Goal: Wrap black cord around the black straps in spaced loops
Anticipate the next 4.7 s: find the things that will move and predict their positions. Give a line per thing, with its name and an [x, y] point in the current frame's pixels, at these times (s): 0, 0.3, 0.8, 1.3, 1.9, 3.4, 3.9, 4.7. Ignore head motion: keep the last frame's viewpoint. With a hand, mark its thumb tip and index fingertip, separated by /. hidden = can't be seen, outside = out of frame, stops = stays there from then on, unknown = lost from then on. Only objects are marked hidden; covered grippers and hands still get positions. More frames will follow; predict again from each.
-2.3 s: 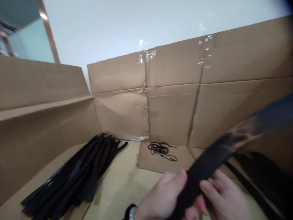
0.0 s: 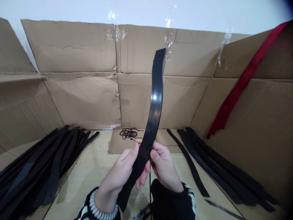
curved black strap: [149, 137] [148, 138] [149, 138] [150, 137] [150, 139] [140, 165] [99, 188] [100, 193]
black cord: [146, 154] [149, 153] [149, 151] [149, 150] [149, 152] [143, 181] hidden hidden
left hand: [139, 142]/[150, 170] [142, 144]/[149, 163] [150, 149]/[150, 146] [149, 153]/[149, 147] [147, 154]/[147, 149] [105, 171]/[100, 188] [95, 201]/[76, 204] outside
right hand: [149, 148]/[137, 144] [144, 145]/[144, 146] [146, 143]/[143, 142] [144, 148]/[140, 142] [146, 147]/[143, 144] [146, 177]/[148, 189] unknown

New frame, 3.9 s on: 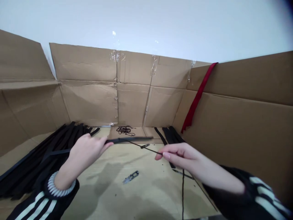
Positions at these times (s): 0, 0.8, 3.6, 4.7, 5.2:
curved black strap: [112, 141] [114, 139] hidden [85, 162] [90, 158]
black cord: [156, 152] [144, 183] [158, 199] [154, 171] [151, 168]
left hand: [112, 144]/[102, 148] [99, 147]/[98, 157] unknown
right hand: [159, 155]/[156, 164] [148, 187]/[145, 201] [155, 180]/[162, 195] [159, 176]/[162, 192] [154, 187]/[143, 161]

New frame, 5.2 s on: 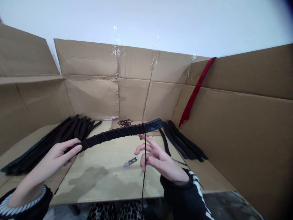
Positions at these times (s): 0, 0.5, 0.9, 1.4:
curved black strap: [96, 139] [103, 153] [115, 158] [127, 164]
black cord: [145, 144] [149, 149] [138, 153] [117, 168]
right hand: [147, 156]/[140, 140] [157, 151]/[152, 135] [143, 160]/[137, 145] [116, 177]/[110, 160]

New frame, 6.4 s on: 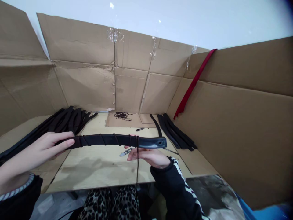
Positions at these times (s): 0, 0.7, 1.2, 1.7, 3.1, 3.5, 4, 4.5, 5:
curved black strap: hidden [104, 143] [127, 148] [130, 147] [123, 155] [123, 155] [122, 156] [120, 161] [117, 159]
black cord: [137, 147] [143, 143] [119, 151] [125, 156] [120, 165] [120, 166] [119, 170] [118, 172] [124, 168]
right hand: [134, 151]/[128, 144] [150, 147]/[143, 133] [124, 156]/[120, 141] [131, 150]/[122, 146] [124, 156]/[116, 157] [124, 157]/[116, 153] [123, 160]/[117, 155] [123, 162]/[120, 157] [135, 163]/[134, 155]

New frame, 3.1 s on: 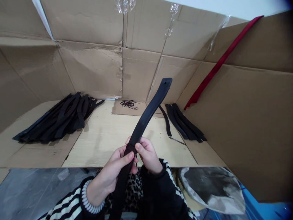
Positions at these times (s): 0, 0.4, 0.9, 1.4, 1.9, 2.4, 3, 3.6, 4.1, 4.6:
curved black strap: [133, 142] [134, 142] [132, 143] [129, 147] [127, 146] [128, 147] [129, 148] [130, 151] [129, 152] [128, 153]
black cord: [130, 151] [130, 152] [129, 156] [128, 158] [133, 154] [136, 156] [135, 162] [126, 163] [128, 161] [128, 162]
left hand: [134, 150]/[135, 156] [133, 149]/[135, 157] [131, 147]/[136, 154] [124, 143]/[134, 160] [122, 141]/[133, 155] [123, 143]/[130, 157] [126, 145]/[131, 160] [125, 149]/[131, 166] [129, 155]/[129, 163] [124, 152]/[125, 161]
right hand: [135, 143]/[125, 143] [134, 144]/[125, 140] [133, 147]/[126, 142] [133, 149]/[129, 143] [145, 150]/[144, 142] [151, 152]/[151, 145] [144, 164]/[138, 154] [130, 153]/[135, 163] [131, 156]/[132, 162] [132, 160]/[132, 164]

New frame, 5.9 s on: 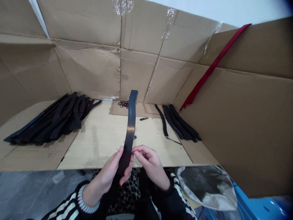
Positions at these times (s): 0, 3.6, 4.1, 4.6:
curved black strap: [128, 145] hidden [122, 161] [126, 149]
black cord: [130, 155] [147, 144] [150, 147] [115, 157]
right hand: [133, 151]/[130, 152] [154, 159]/[145, 121] [160, 152]/[143, 129] [116, 165]/[109, 151]

